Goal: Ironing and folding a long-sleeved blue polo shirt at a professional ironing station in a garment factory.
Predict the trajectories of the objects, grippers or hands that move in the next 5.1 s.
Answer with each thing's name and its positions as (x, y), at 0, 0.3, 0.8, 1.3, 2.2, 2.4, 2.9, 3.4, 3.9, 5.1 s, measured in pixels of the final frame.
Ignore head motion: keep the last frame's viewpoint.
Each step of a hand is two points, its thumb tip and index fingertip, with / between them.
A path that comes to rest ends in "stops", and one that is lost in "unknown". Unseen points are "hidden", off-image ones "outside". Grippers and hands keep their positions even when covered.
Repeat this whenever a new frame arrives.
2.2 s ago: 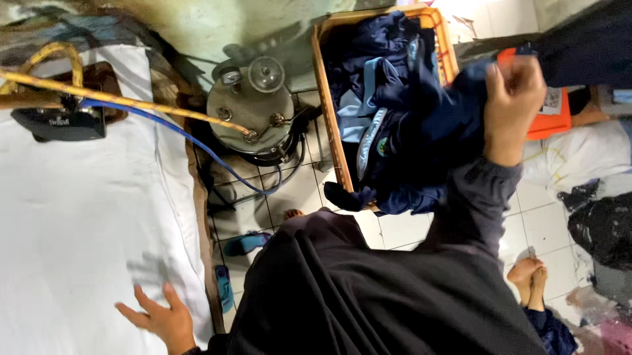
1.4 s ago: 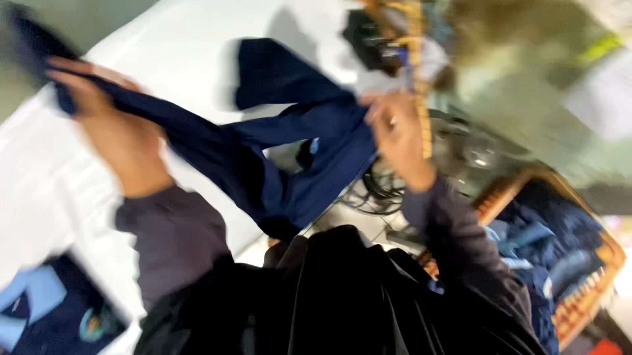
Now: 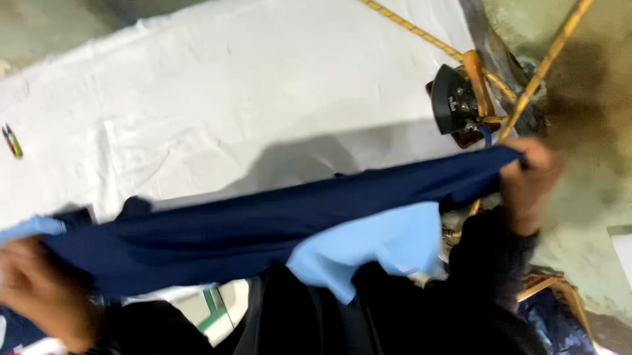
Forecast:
navy long-sleeved polo shirt: (286, 222) (294, 131) (289, 126) (286, 133) (291, 166) (293, 164) (287, 163) (273, 148) (275, 157) (281, 165)
left hand: (82, 228)/(74, 214) (62, 105)/(41, 103) (281, 194)/(269, 202) (241, 220)/(211, 215) (156, 137)/(145, 128) (190, 116)/(172, 107) (170, 105)/(162, 104) (211, 151)/(199, 134) (202, 176)/(180, 160) (203, 276)/(193, 273)
right hand: (494, 146)/(491, 139) (400, 38)/(415, 13) (363, 186)/(378, 185) (372, 186)/(380, 177) (389, 103)/(409, 97) (380, 92)/(395, 80) (352, 76)/(358, 64) (340, 107)/(341, 91) (345, 148)/(348, 123) (409, 218)/(409, 215)

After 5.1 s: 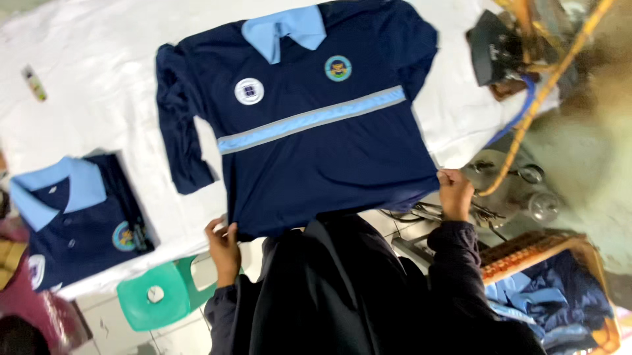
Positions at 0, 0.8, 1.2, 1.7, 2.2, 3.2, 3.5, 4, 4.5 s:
navy long-sleeved polo shirt: (308, 118) (299, 119) (299, 129) (306, 124) (308, 120) (305, 117) (304, 119) (304, 119) (301, 125)
steam iron with wooden handle: (499, 47) (499, 47) (499, 47) (499, 47) (499, 47) (499, 47) (499, 47) (498, 47) (393, 112)
left hand: (231, 226)/(221, 224) (242, 223)/(228, 224) (243, 226)/(229, 225) (244, 223)/(229, 226) (226, 147)/(218, 157) (386, 127)/(375, 94) (388, 133)/(381, 99) (348, 128)/(346, 100) (234, 144)/(209, 150)
right hand: (437, 174)/(438, 171) (409, 73)/(418, 75) (442, 27)/(450, 23) (410, 94)/(410, 94) (380, 107)/(388, 82) (380, 108)/(388, 81) (448, 70)/(456, 43) (505, 44)/(524, 19) (412, 107)/(397, 88)

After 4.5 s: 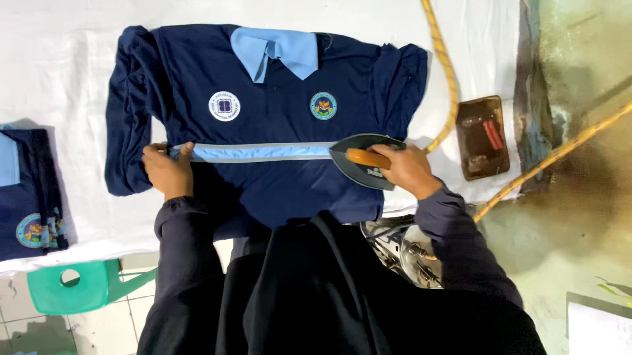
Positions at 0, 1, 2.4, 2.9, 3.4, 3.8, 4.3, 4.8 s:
navy long-sleeved polo shirt: (274, 143) (280, 127) (272, 144) (267, 143) (271, 146) (273, 141) (273, 141) (275, 131)
steam iron with wooden handle: (367, 161) (241, 156) (391, 151) (320, 158) (368, 152) (482, 138) stops
left hand: (193, 147)/(162, 148) (169, 150)/(149, 134) (178, 165)/(151, 142) (173, 174)/(151, 141) (162, 189)/(148, 173) (156, 191)/(147, 175) (211, 104)/(212, 88) (276, 79)/(274, 60)
right hand: (384, 167)/(375, 143) (242, 163)/(230, 146) (405, 152)/(403, 149) (334, 169)/(326, 151) (379, 161)/(399, 124) (493, 148)/(550, 122) (368, 95)/(374, 85) (308, 85)/(309, 82)

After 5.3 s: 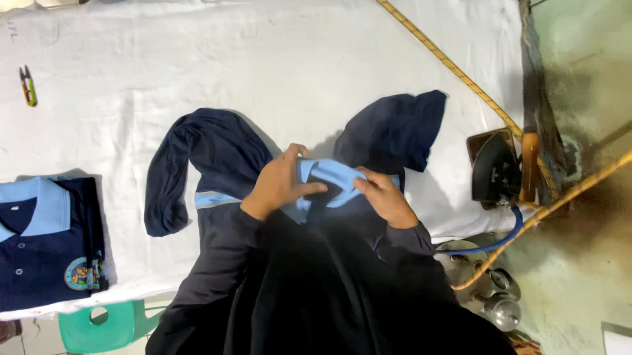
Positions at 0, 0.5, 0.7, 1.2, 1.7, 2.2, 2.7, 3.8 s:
navy long-sleeved polo shirt: (311, 202) (311, 209) (306, 210) (303, 205) (296, 196) (301, 195) (303, 192) (309, 199)
left hand: (313, 179)/(301, 152) (279, 184)/(272, 171) (275, 175)/(280, 178) (296, 182)/(295, 173) (274, 153)/(282, 150) (270, 152)/(274, 146) (276, 156)/(260, 144) (202, 177)/(197, 173)
right hand: (351, 178)/(346, 175) (356, 175)/(353, 171) (354, 186)/(350, 174) (311, 160)/(307, 153) (297, 190)/(299, 183) (305, 188)/(306, 190) (312, 162)/(324, 151) (408, 155)/(407, 150)

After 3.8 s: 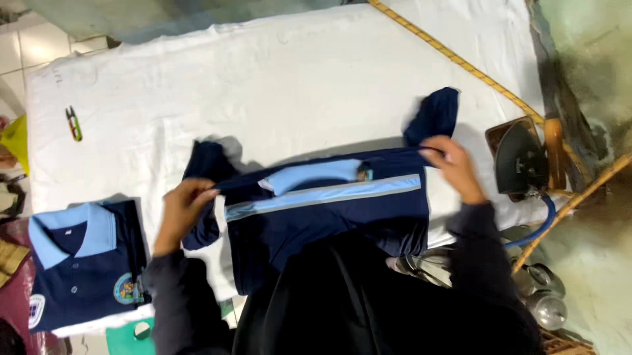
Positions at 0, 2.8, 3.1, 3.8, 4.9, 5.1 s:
navy long-sleeved polo shirt: (326, 205) hidden (426, 119) (324, 130) (309, 130) (303, 135)

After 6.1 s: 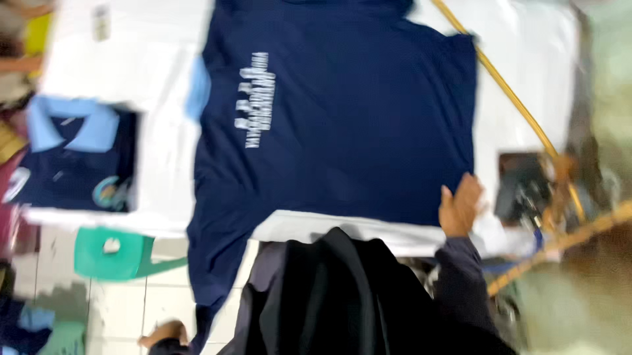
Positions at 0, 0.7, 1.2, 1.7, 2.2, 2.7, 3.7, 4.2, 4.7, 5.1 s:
navy long-sleeved polo shirt: (336, 118) (338, 119) (339, 113) (342, 119) (334, 139) (326, 114) (320, 110) (325, 114) (335, 104) (332, 102)
left hand: (195, 316)/(180, 312) (171, 225)/(171, 227) (171, 149)/(173, 156) (191, 68)/(196, 79) (200, 45)/(196, 55) (229, 11)/(218, 24) outside/(229, 1) outside/(226, 8) outside (263, 32)/(248, 8)
right hand: (445, 186)/(467, 172) (418, 171)/(435, 154) (419, 171)/(436, 154) (394, 131)/(408, 111) (477, 102)/(476, 110) (404, 20)/(407, 19) (462, 32)/(472, 44) (472, 22)/(476, 37) (483, 29)/(494, 26) (453, 48)/(468, 29)

